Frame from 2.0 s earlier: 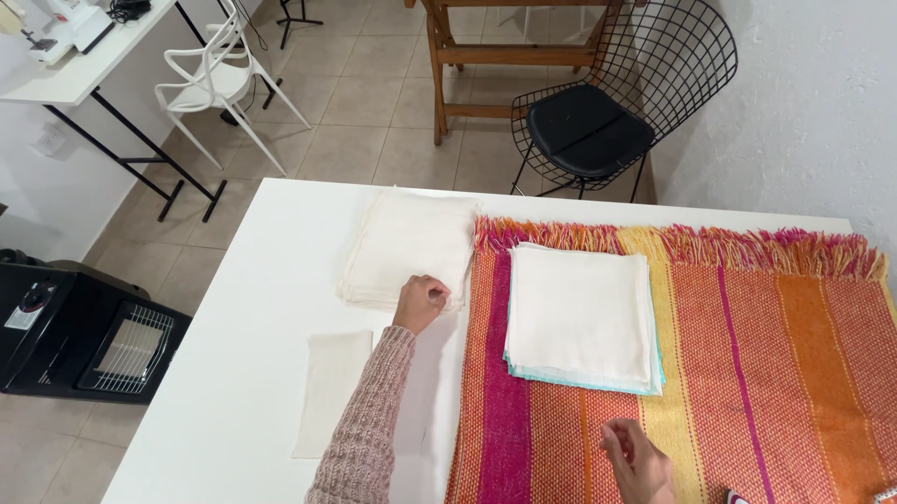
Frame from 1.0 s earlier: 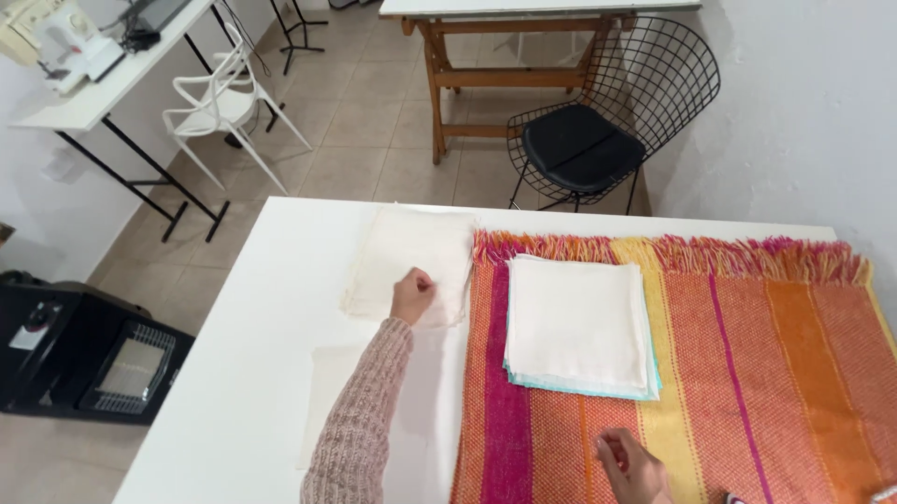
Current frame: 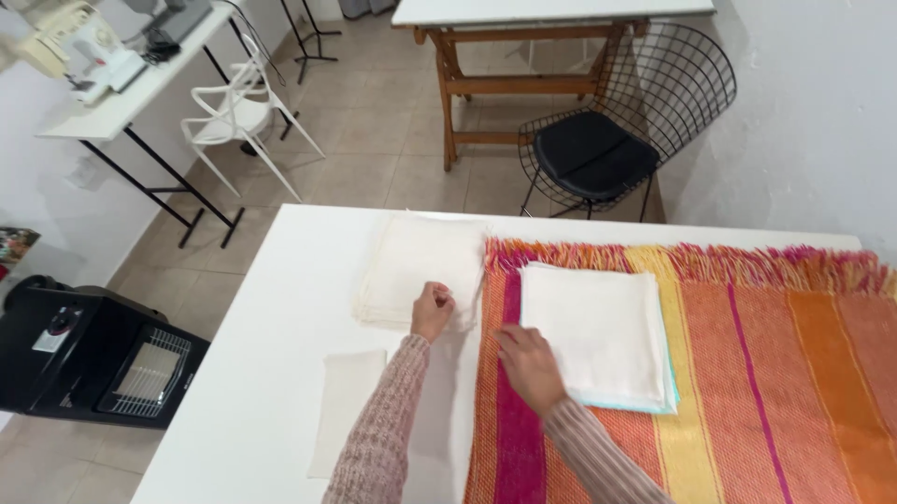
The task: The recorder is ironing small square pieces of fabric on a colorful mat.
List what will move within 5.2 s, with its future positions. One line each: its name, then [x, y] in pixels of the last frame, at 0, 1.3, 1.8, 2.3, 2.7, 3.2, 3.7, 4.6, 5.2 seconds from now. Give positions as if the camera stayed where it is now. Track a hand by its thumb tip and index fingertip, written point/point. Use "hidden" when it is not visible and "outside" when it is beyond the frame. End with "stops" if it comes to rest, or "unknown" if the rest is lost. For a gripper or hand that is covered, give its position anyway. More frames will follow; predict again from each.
thin white fabric square: [425, 267] [466, 305] [594, 471] outside outside outside outside outside outside
left hand: [454, 303]/[449, 293] [402, 224]/[393, 223] [467, 445]/[459, 438] outside outside [523, 490]/[512, 481] [511, 479]/[505, 474] [449, 492]/[447, 470] outside/[509, 469]
right hand: [502, 350]/[492, 337] [526, 320]/[530, 299] outside outside outside outside outside outside outside

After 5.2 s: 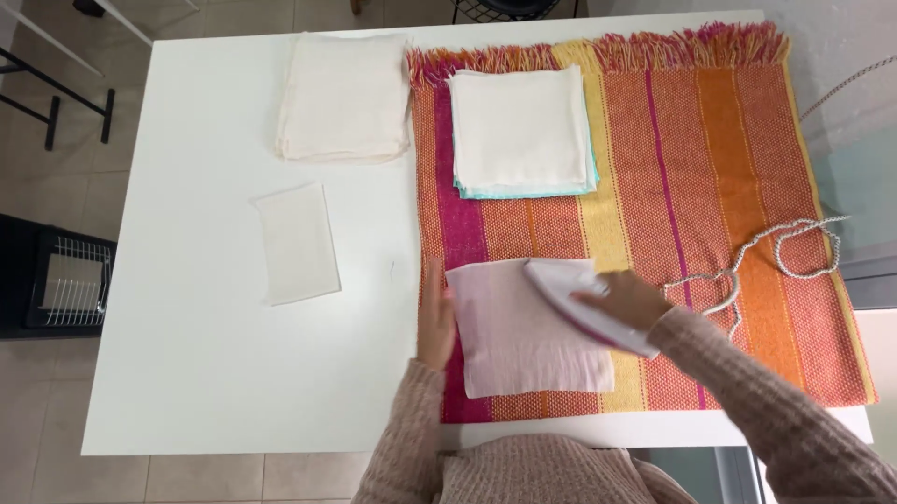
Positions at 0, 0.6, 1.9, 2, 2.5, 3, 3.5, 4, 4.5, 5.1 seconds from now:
thin white fabric square: [524, 336] [524, 336] [546, 337] [549, 336] [541, 317] [556, 224] [539, 302] [535, 317] stops
white and magenta clothes iron: [589, 307] [501, 384] [694, 362] [726, 345] [740, 352] stops
left hand: [452, 288]/[442, 258] [377, 319]/[344, 285] [592, 276]/[584, 261] [588, 267]/[588, 260] [541, 241]/[546, 234] [474, 213]/[483, 207] [487, 366]/[493, 363] [442, 393]/[437, 365] [301, 439]/[271, 463] [294, 448]/[297, 439]
right hand: [568, 302]/[592, 299] [484, 404]/[509, 378] [672, 347]/[698, 354] [707, 324]/[737, 333] [607, 320]/[606, 310] [660, 254]/[663, 248] [611, 370]/[610, 363] [636, 425]/[643, 411] [686, 438]/[675, 436] [679, 438]/[668, 436]

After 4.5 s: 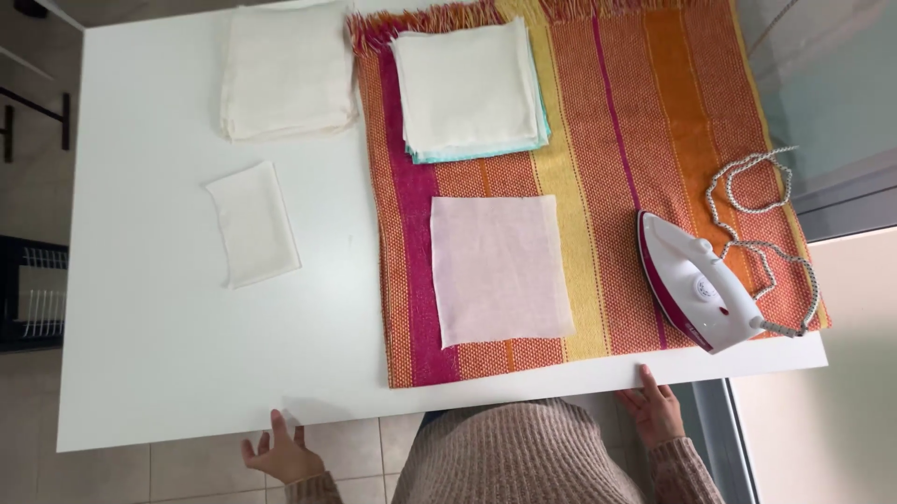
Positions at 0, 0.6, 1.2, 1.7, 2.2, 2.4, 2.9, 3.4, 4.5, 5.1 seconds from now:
thin white fabric square: [499, 269] [499, 269] [499, 269] [499, 269] [495, 291] [496, 284] [497, 293] [494, 285] [506, 292] [507, 292]
left hand: [270, 413]/[244, 440] [265, 423]/[271, 416] [263, 420]/[267, 411] [414, 335]/[407, 322] [452, 360]/[443, 360] [441, 314]/[435, 316] [433, 235]/[427, 229] [425, 226]/[424, 224] [519, 218]/[529, 214] [513, 221]/[528, 213]
right hand: [647, 371]/[639, 372] [641, 371]/[633, 372] [637, 373]/[629, 373] [562, 322]/[575, 308] [560, 349]/[576, 332] [564, 297]/[576, 288] [526, 228]/[533, 212] [528, 218]/[534, 211] [541, 211]/[539, 208] [605, 213]/[606, 196]

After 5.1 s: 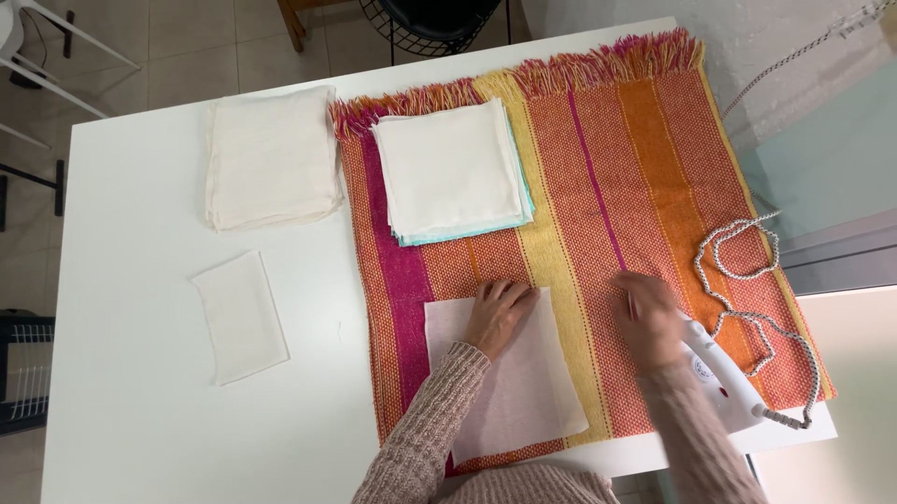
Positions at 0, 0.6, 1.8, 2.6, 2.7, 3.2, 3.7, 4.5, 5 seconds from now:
thin white fabric square: [516, 381] [518, 377] [509, 378] [496, 378] [498, 376] [499, 380] stops
white and magenta clothes iron: [709, 371] [615, 315] [572, 288] [531, 291] [528, 291] [508, 296] [485, 304] [458, 309] [459, 309]
left hand: [520, 303]/[535, 294] [525, 302]/[536, 293] [492, 302]/[492, 300] [448, 310]/[454, 308] [442, 311]/[449, 308] [423, 314]/[431, 311] [414, 320]/[427, 309] [390, 340]/[385, 314] [391, 340]/[386, 313]
right hand: [616, 299]/[615, 284] [605, 307]/[628, 300] [572, 302]/[587, 282] [532, 298]/[550, 281] [530, 300]/[548, 280] [509, 301]/[528, 282] [490, 310]/[507, 288] [457, 312]/[476, 296] [459, 311]/[476, 295]

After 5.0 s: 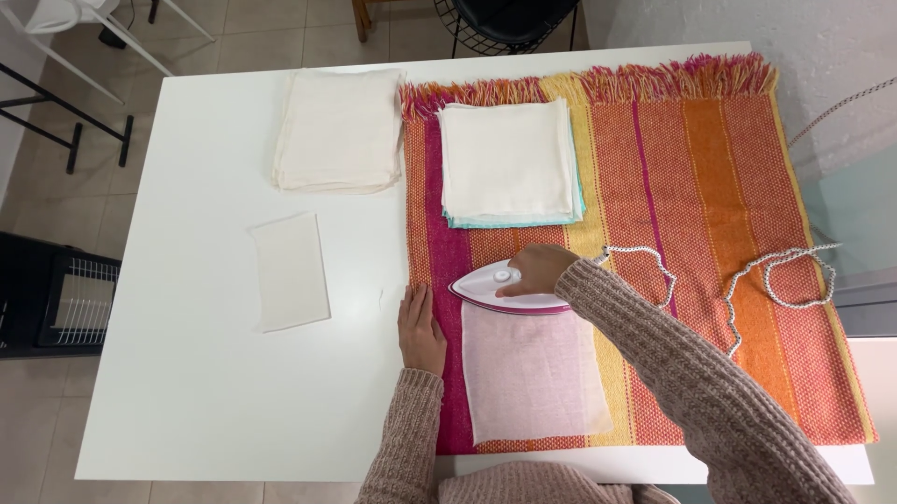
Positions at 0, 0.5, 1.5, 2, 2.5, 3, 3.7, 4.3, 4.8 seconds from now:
thin white fabric square: [531, 371] [531, 371] [531, 371] [539, 368] [544, 372] [588, 321] [530, 326] [532, 347] [528, 354]
white and magenta clothes iron: [513, 287] [514, 286] [642, 296] [690, 301] stops
left hand: [431, 315]/[430, 287] [432, 314]/[431, 286] [474, 326]/[464, 288] [539, 302]/[528, 275] [594, 323]/[585, 316] [509, 348]/[508, 342] [487, 389]/[480, 375] [483, 415]/[473, 388] [466, 337]/[459, 332]
right hand: [504, 294]/[520, 283] [505, 293]/[522, 281] [622, 286]/[645, 283] [622, 320]/[633, 302] [583, 395]/[612, 363] [610, 251]/[606, 233] [582, 410]/[582, 406] [598, 420]/[596, 414] [593, 302]/[595, 283]

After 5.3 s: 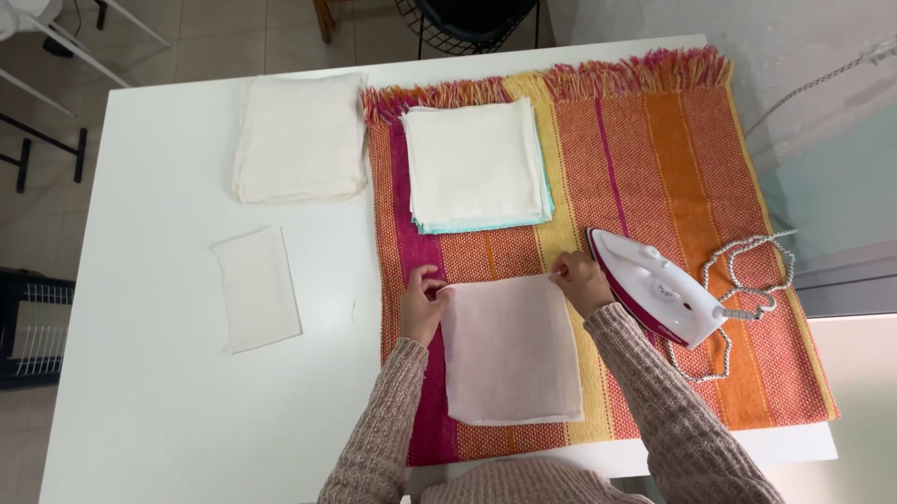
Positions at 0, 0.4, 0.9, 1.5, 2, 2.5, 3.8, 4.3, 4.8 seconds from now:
white and magenta clothes iron: [656, 288] [656, 288] [656, 288] [656, 288] [656, 288] [656, 288] [650, 276] [602, 282] [577, 272]
left hand: [451, 292]/[435, 270] [448, 352]/[436, 347] [464, 434]/[447, 418] [450, 308]/[434, 300] [441, 288]/[445, 283] [435, 292]/[445, 290] [560, 322]/[553, 280] [549, 317]/[548, 283] [474, 284]/[478, 274]
right hand: [551, 279]/[556, 273] [576, 341]/[590, 323] [588, 424]/[602, 404] [554, 288]/[570, 263] [551, 276]/[554, 270] [560, 283]/[558, 282] [645, 264]/[664, 275] [597, 278]/[617, 271] [573, 266]/[595, 262]

